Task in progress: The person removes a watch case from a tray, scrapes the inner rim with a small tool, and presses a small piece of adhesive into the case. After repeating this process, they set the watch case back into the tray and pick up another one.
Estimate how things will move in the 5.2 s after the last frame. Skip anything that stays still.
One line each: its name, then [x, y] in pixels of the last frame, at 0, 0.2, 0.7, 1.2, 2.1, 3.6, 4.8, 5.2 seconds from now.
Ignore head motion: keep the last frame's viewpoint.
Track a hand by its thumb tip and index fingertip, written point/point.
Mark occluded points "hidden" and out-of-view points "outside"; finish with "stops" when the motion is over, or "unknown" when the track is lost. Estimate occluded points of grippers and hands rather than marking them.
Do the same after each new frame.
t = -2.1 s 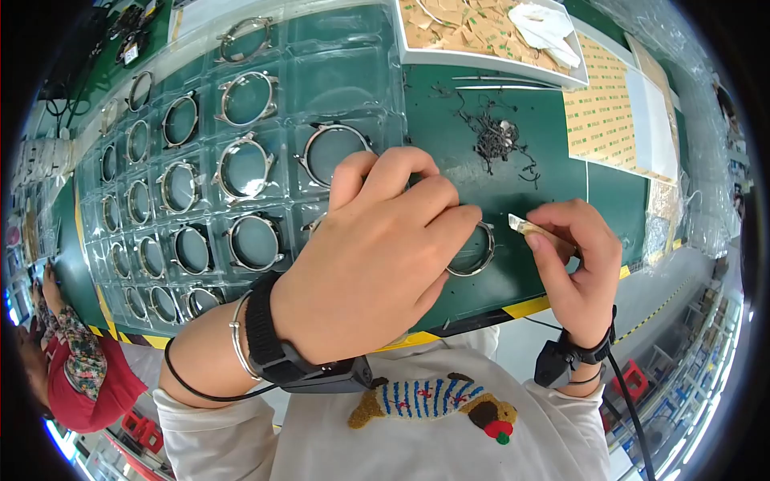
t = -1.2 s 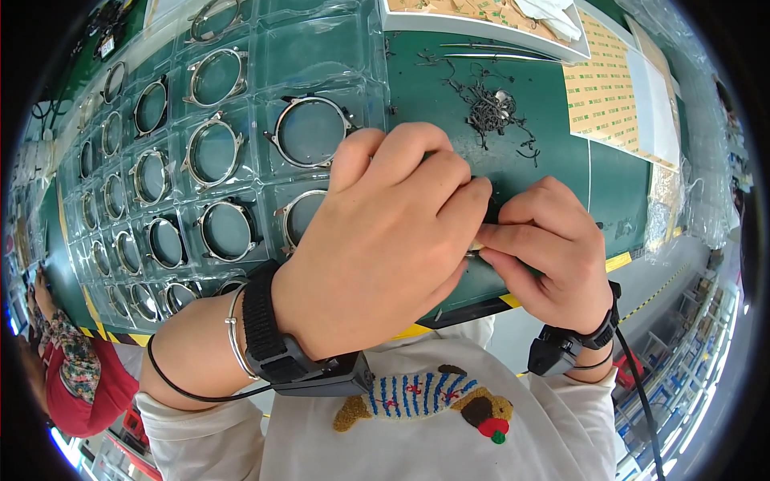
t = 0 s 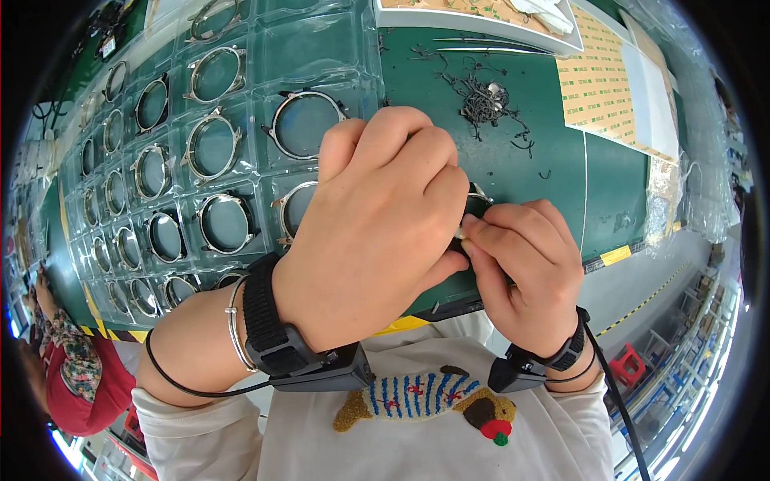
silver watch case: [474, 209] [472, 210] [477, 208] [480, 204] [459, 225] [465, 220] [471, 211] [471, 212]
left hand: [430, 261]/[450, 202] [428, 261]/[447, 200] [427, 249]/[447, 200] [432, 246]/[448, 198] [435, 251]/[465, 190] [430, 246]/[463, 191] [426, 232]/[451, 189] [429, 233]/[452, 188]

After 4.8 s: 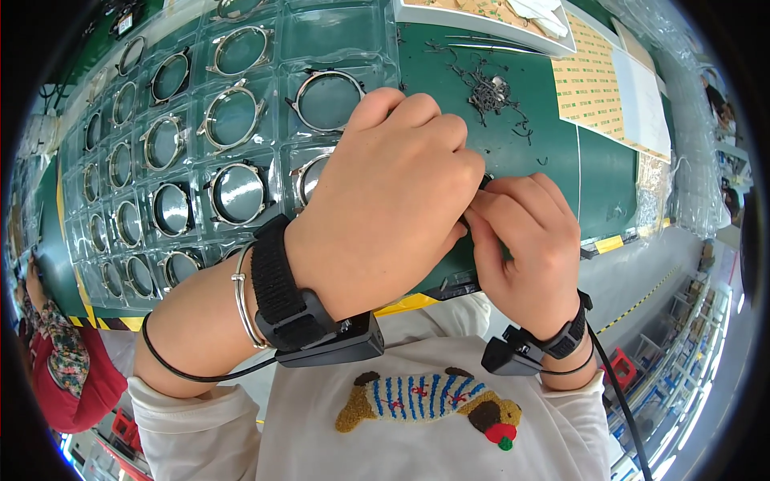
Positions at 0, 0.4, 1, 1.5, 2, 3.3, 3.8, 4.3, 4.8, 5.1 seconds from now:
silver watch case: [478, 195] [478, 196] [478, 192] [478, 185] [468, 191] [466, 196] [473, 189] [475, 179] stops
left hand: [435, 215]/[459, 174] [437, 216]/[460, 173] [434, 216]/[458, 173] [435, 214]/[457, 171] [434, 214]/[458, 167] [433, 221]/[464, 165] [430, 219]/[461, 166] [431, 213]/[460, 162] [428, 212]/[466, 158] [426, 212]/[465, 157]
right hand: [478, 219]/[470, 204] [479, 215]/[473, 202] [478, 222]/[474, 206] [472, 212]/[471, 192] [473, 220]/[470, 206] [470, 220]/[465, 203] [474, 219]/[471, 204] [473, 201]/[468, 187] [466, 210]/[463, 196] [470, 218]/[467, 204]

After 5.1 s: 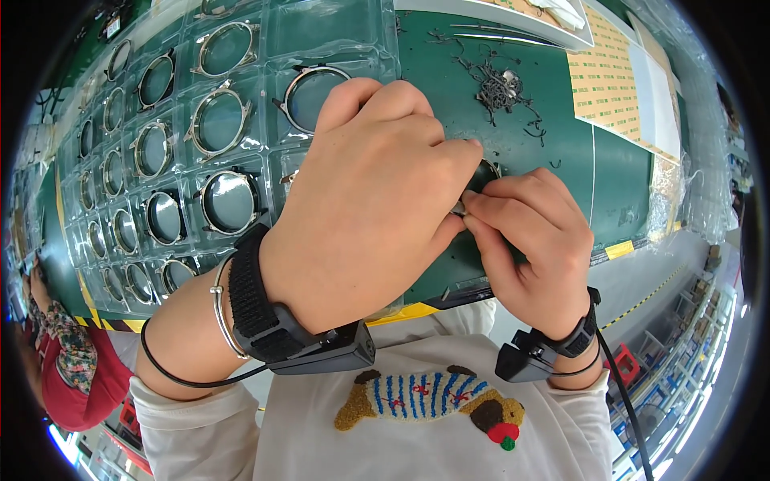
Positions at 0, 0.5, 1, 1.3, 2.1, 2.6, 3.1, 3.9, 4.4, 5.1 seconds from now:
silver watch case: [479, 182] [474, 184] [490, 169] [494, 168] [470, 214] [485, 202] [487, 201] [490, 202] [489, 203] [481, 206]
small scraper with taped handle: [462, 210] [459, 208] hidden hidden [465, 235] [469, 239] [478, 241] [475, 234] [476, 240] [474, 228]
left hand: [426, 214]/[469, 157] [427, 213]/[467, 159] [438, 206]/[471, 159] [442, 204]/[475, 157] [428, 249]/[462, 187] [434, 249]/[461, 190] [434, 247]/[459, 188] [436, 241]/[454, 188] stops
right hand: [474, 222]/[470, 208] [474, 223]/[470, 210] [480, 205]/[474, 190] [487, 211]/[478, 197] [483, 242]/[479, 230] [480, 243]/[478, 228] [488, 245]/[480, 231] [488, 235]/[477, 223] [495, 244]/[480, 227] [482, 237]/[477, 223]

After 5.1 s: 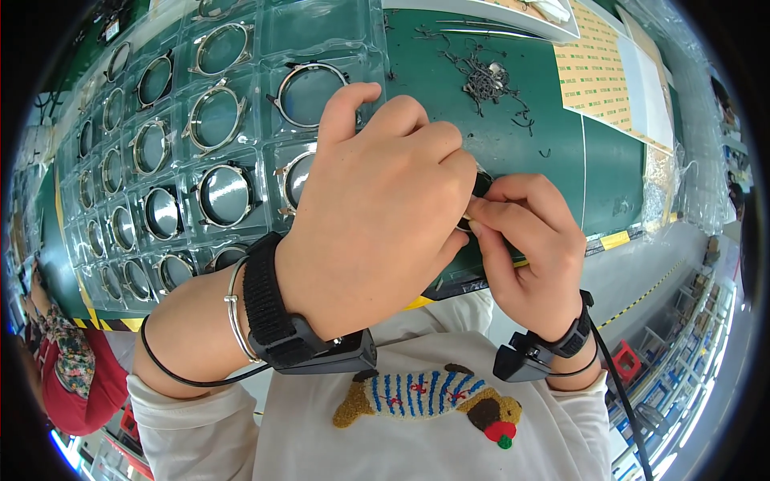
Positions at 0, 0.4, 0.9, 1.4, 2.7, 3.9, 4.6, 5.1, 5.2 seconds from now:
silver watch case: [474, 196] [478, 188] [475, 197] [472, 194] [463, 195] [463, 186] [464, 183] stops
small scraper with taped handle: [468, 218] [467, 221] [467, 226] [463, 217] [460, 205] [454, 201] [458, 198] [458, 199] [465, 193]
left hand: [428, 230]/[445, 178] [429, 228]/[446, 175] [435, 233]/[466, 173] [434, 223]/[464, 165] [434, 221]/[460, 164] [428, 214]/[452, 160] [429, 213]/[454, 160] [437, 214]/[449, 161] [439, 213]/[451, 161]
right hand: [476, 228]/[470, 212] [480, 220]/[468, 206] [485, 226]/[475, 217] [479, 223]/[469, 210] [478, 212]/[469, 200] [475, 207]/[465, 195] stops

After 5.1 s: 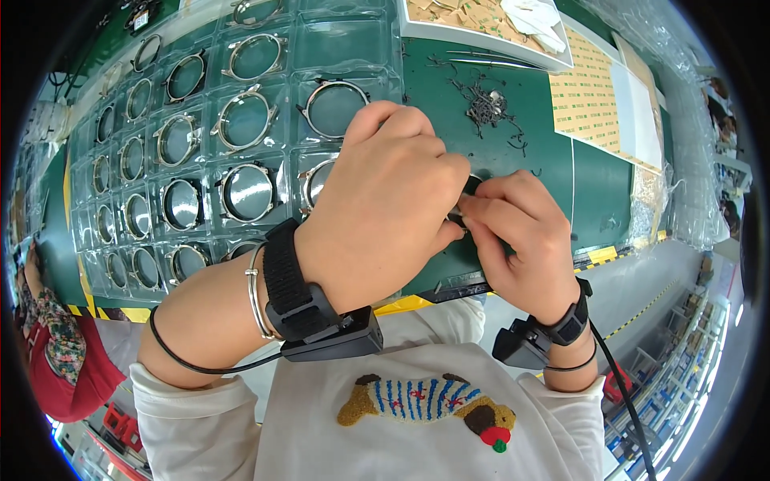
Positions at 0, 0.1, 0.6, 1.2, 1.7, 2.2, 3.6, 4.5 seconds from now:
small scraper with taped handle: [458, 212] [465, 207] [461, 212] [454, 207] [447, 195] hidden [451, 197] [452, 193]
left hand: [438, 225]/[452, 177] [441, 224]/[454, 178] [439, 223]/[453, 178] [435, 222]/[453, 174] [430, 213]/[450, 169] stops
right hand: [476, 219]/[465, 208] [475, 216]/[465, 204] [477, 217]/[469, 205] [473, 213]/[463, 200] [463, 209]/[453, 194] unknown

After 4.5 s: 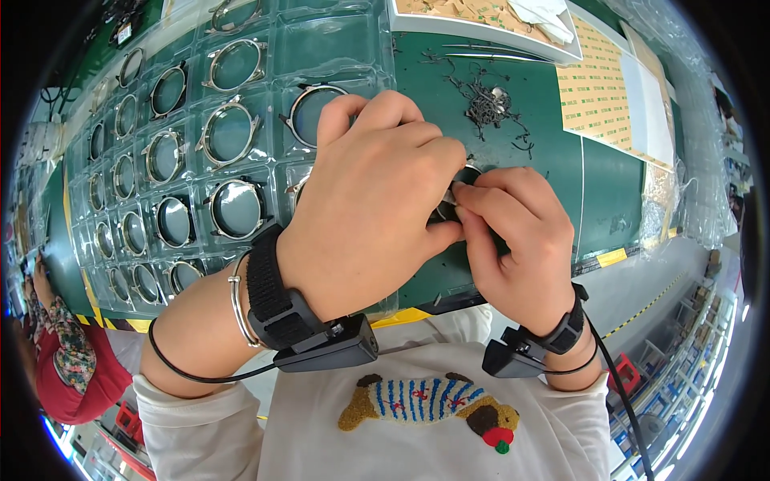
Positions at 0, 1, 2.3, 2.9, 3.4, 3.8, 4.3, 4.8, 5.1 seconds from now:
silver watch case: hidden [463, 193] [469, 198] [476, 199] [451, 213] [452, 216] [450, 235] [467, 230] [469, 226]
small scraper with taped handle: [452, 198] [479, 191] [499, 221] [533, 191] [479, 186] [472, 193] [479, 209] stops
right hand: [473, 213]/[460, 201] [494, 205]/[492, 191] [494, 191]/[493, 185] [538, 198]/[532, 182] [495, 198]/[489, 182] [498, 211]/[487, 195] [500, 224]/[491, 208] [501, 215]/[494, 197] [496, 217]/[489, 199]

